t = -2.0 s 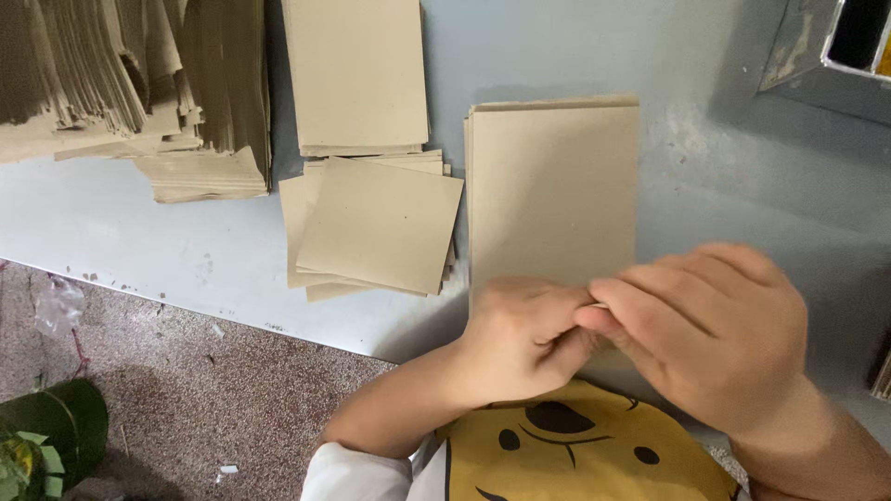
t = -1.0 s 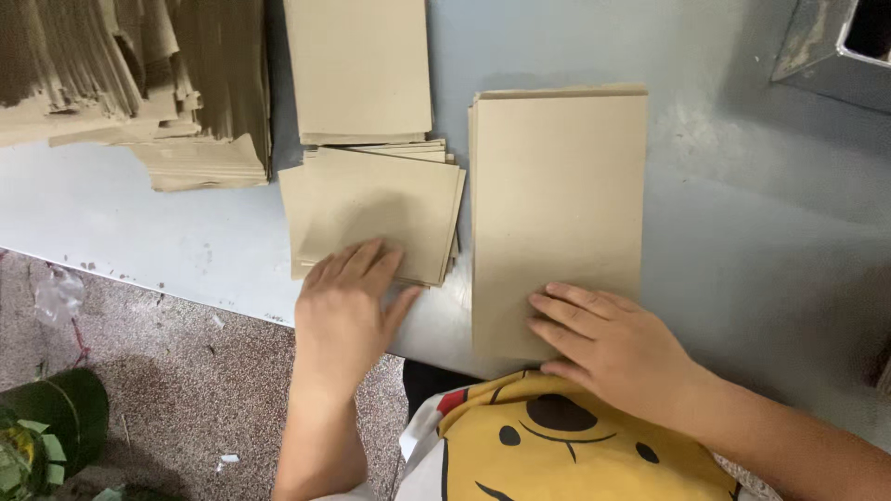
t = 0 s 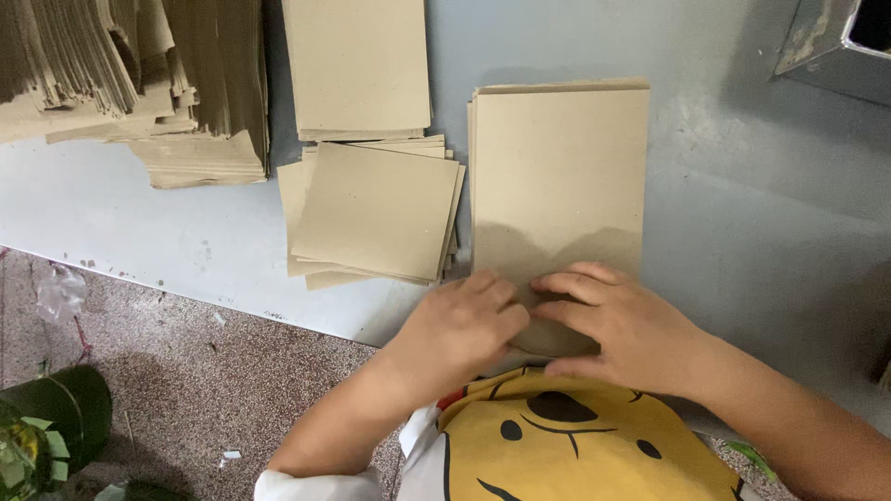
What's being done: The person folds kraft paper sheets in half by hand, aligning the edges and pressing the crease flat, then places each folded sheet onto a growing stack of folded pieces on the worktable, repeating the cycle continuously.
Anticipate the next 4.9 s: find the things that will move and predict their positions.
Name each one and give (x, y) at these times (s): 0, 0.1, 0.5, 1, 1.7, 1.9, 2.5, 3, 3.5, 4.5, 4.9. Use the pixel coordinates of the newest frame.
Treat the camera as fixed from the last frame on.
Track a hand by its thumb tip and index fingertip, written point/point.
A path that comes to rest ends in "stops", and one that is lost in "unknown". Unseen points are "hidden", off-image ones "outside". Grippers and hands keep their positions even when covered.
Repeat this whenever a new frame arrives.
kraft paper sheet: (560, 223) (558, 224) (556, 221) (619, 277) (584, 236) (586, 245) (718, 264) (497, 228) (372, 221) stops
kraft paper sheet: hidden hidden hidden (558, 177) (558, 177) (558, 177) (558, 177) (558, 177) (558, 177) (558, 223) (562, 272)
left hand: (504, 347)/(512, 325) (504, 345)/(516, 329) (521, 315)/(495, 281) (559, 306)/(558, 275) (524, 250)/(514, 229) (517, 254)/(516, 249) (576, 324)/(557, 329) (477, 300)/(491, 271) (438, 313)/(435, 283) (496, 342)/(505, 326) (548, 329)/(531, 225)
right hand: (548, 370)/(539, 311) (538, 371)/(530, 308) (562, 329)/(548, 305) (649, 279)/(691, 197) (621, 236)/(619, 219) (631, 228)/(631, 207) (740, 165)/(784, 158) (573, 343)/(617, 292) (558, 365)/(566, 329) (555, 367)/(546, 312) (604, 316)/(594, 288)

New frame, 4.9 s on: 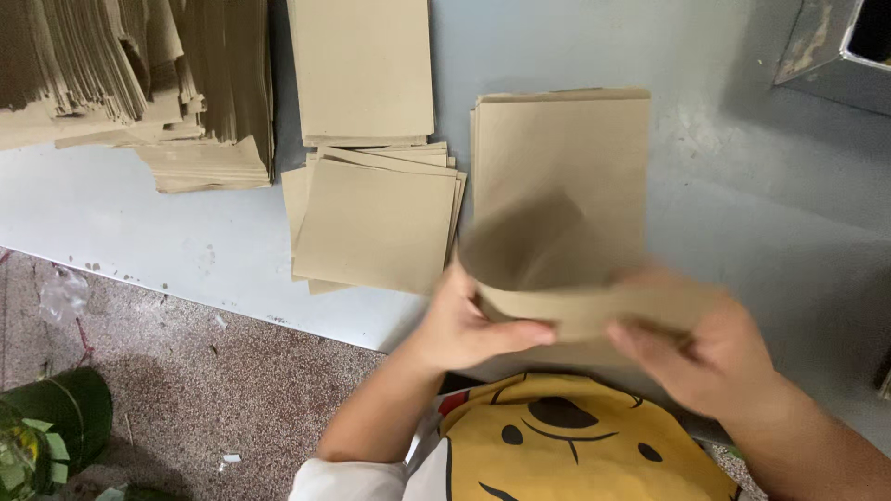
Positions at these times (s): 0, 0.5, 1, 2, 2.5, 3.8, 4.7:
kraft paper sheet: (564, 278) (587, 266) (564, 262) (650, 332) (357, 227) (366, 229) (366, 229)
kraft paper sheet: (571, 167) (571, 167) (571, 167) (571, 167) (571, 167) (564, 305) (592, 260)
left hand: (550, 335)/(533, 231) (552, 286)/(558, 256) (522, 279)/(516, 263) (576, 351)/(592, 310) (369, 285)/(378, 264) (529, 358)/(494, 249) (560, 276)/(551, 257)
right hand: (605, 322)/(596, 294) (612, 266)/(610, 237) (598, 274)/(594, 266) (640, 356)/(696, 312) (560, 378)/(560, 336) (639, 333)/(628, 301) (612, 258)/(625, 219)

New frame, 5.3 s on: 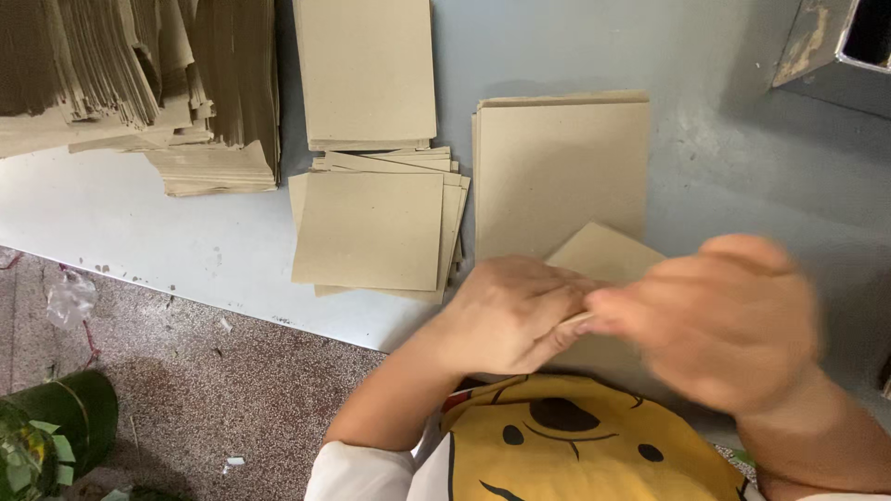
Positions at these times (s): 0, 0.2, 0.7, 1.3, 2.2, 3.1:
kraft paper sheet: (606, 271) (746, 267) (412, 235) (378, 237) stops
kraft paper sheet: (561, 188) (561, 188) (561, 188) (563, 229) (576, 268) (788, 208)
left hand: (589, 324)/(584, 305) (569, 322)/(569, 312) (411, 290)/(423, 259) (518, 359)/(494, 301) (541, 297)/(509, 243) (507, 296)/(513, 288)
right hand: (623, 311)/(631, 298) (738, 234)/(769, 227) (541, 370)/(561, 299) (575, 347)/(571, 331) (626, 266)/(609, 251) (751, 132)/(803, 124)

